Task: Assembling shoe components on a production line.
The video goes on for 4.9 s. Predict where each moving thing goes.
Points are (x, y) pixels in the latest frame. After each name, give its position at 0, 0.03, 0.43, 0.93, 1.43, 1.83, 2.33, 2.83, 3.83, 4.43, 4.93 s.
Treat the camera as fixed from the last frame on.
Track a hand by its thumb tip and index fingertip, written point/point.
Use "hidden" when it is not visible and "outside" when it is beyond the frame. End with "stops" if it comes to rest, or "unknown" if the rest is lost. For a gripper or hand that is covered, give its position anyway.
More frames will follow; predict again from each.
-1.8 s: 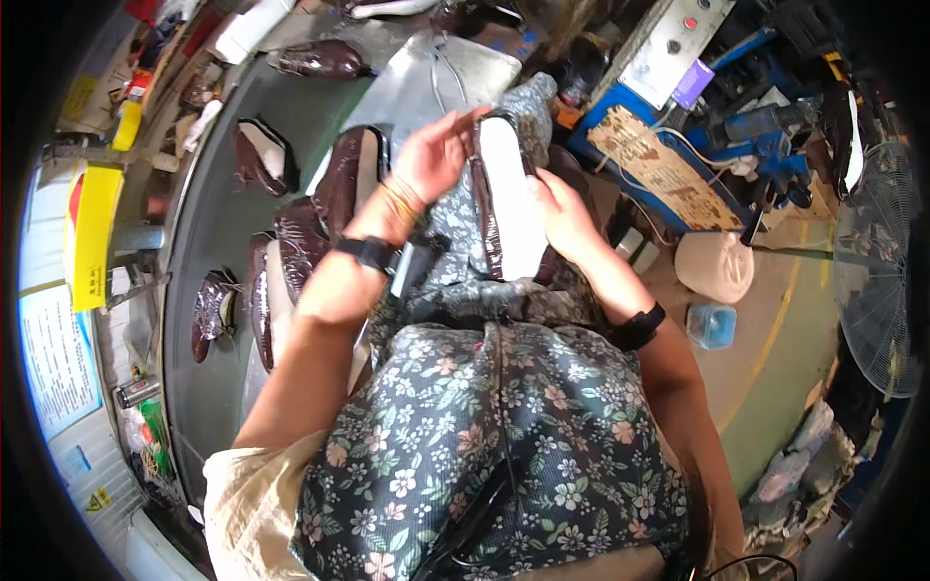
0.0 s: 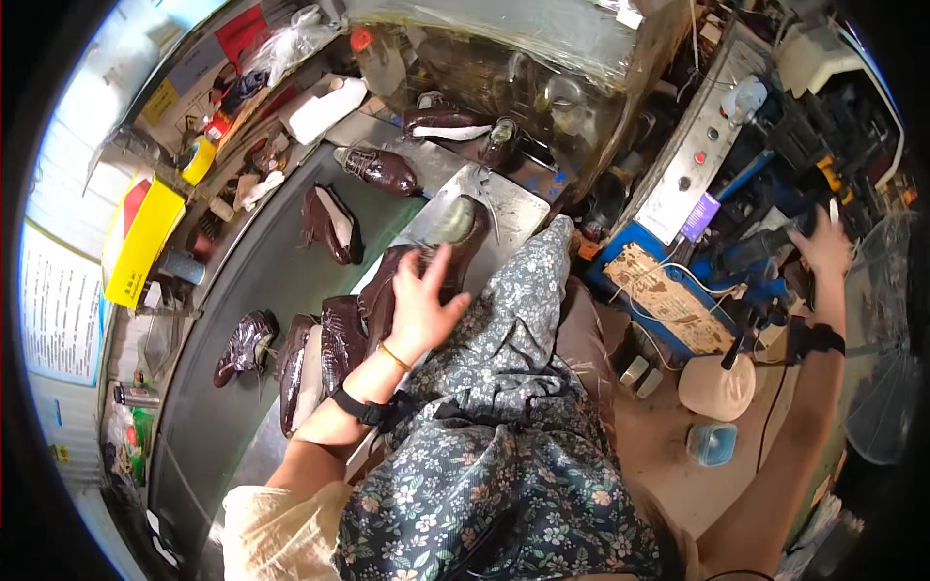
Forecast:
glossy brown shoe with white bottom: (456, 244) (449, 252) (449, 252) (449, 252) (462, 270) (753, 211) (836, 243) (819, 216) (828, 221) stops
glossy brown shoe with white bottom: (825, 228) (830, 232) (729, 226) (551, 364) (550, 153) stops
glossy brown shoe with white bottom: (381, 168) (381, 168) (381, 168) (381, 168) (381, 168) (381, 168) (381, 168) (381, 168) (419, 206) (525, 327) (524, 317)
left hand: (472, 304)/(454, 253) (474, 311)/(461, 261) (569, 313)/(566, 278) (508, 282)/(483, 230) (440, 230)/(430, 225) (525, 332)/(533, 292) (483, 302)/(487, 284) (476, 272)/(474, 252) (368, 258)/(385, 239) (560, 290)/(554, 238) (541, 278)/(557, 249)
right hand: (797, 238)/(817, 211) (812, 248)/(836, 216) (708, 282)/(756, 251) (609, 368)/(591, 346) (471, 254)/(479, 229) (739, 280)/(769, 236) (831, 266)/(843, 233) (803, 252)/(822, 229) (573, 212)/(576, 181) (543, 266)/(546, 246) (551, 300)/(565, 266)

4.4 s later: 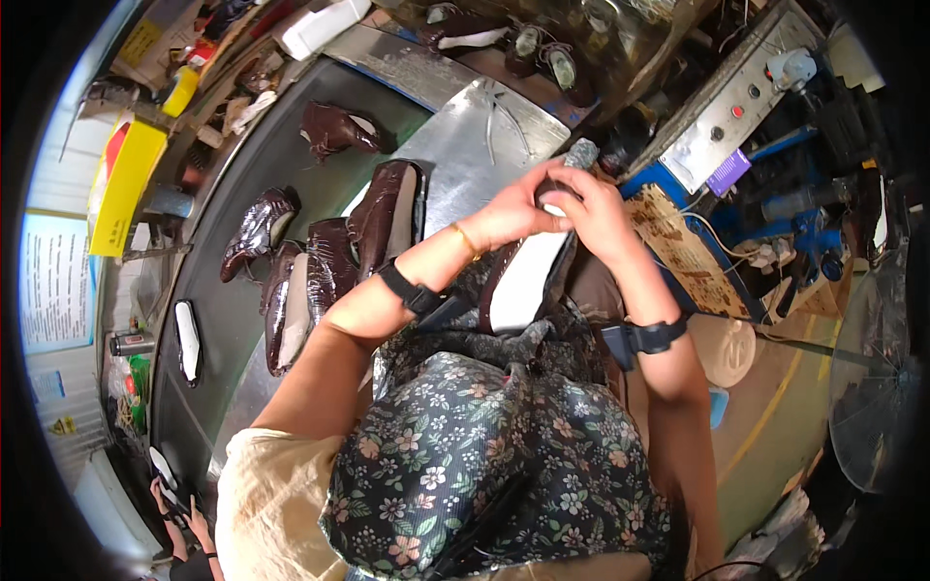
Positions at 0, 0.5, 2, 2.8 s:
glossy brown shoe with white bottom: (527, 264) (528, 253) (529, 275) (505, 256)
left hand: (570, 225)/(565, 164) (550, 210)/(569, 177) (546, 221)/(546, 197) (530, 156)/(502, 185)
right hand: (552, 196)/(556, 173) (560, 235)/(577, 197) (539, 267)/(552, 232) (547, 161)/(551, 176)

